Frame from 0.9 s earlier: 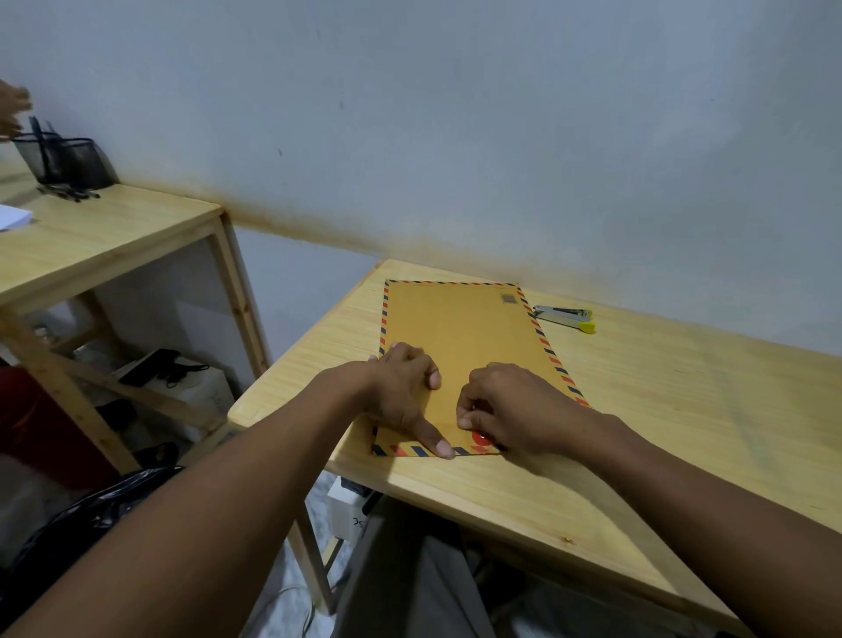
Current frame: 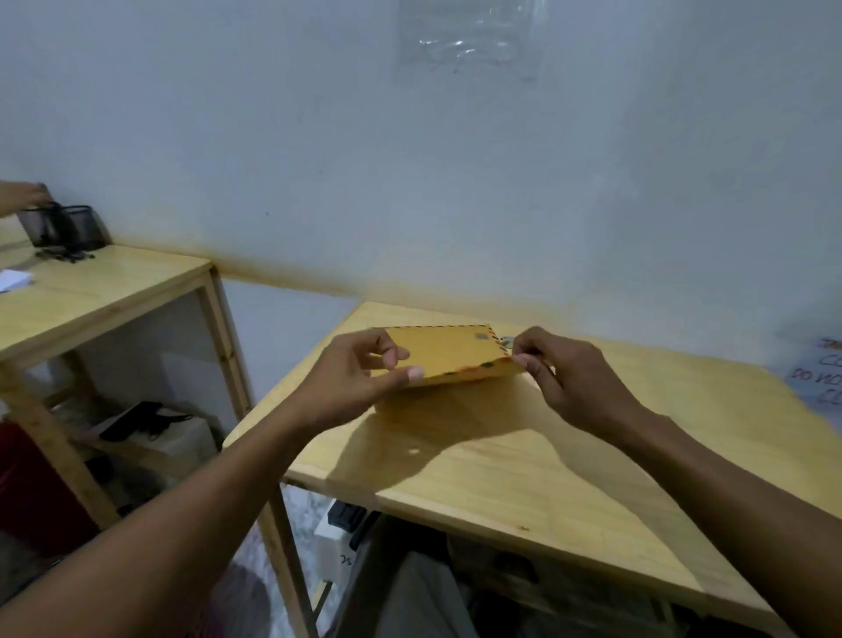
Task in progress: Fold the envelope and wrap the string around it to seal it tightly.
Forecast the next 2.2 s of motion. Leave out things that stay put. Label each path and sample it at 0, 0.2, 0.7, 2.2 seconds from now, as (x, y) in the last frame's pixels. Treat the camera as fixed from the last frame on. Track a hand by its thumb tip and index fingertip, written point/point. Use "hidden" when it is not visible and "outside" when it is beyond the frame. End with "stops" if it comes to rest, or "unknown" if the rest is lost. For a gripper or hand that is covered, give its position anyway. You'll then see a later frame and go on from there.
brown envelope with striped border: (441, 355) (464, 313) (547, 270) (649, 414)
left hand: (422, 374)/(390, 376) (421, 289)/(392, 292) (461, 141)/(481, 126) (530, 349)/(532, 328)
right hand: (519, 354)/(518, 358) (545, 264)/(543, 268) (660, 78)/(679, 68) (618, 388)/(629, 372)

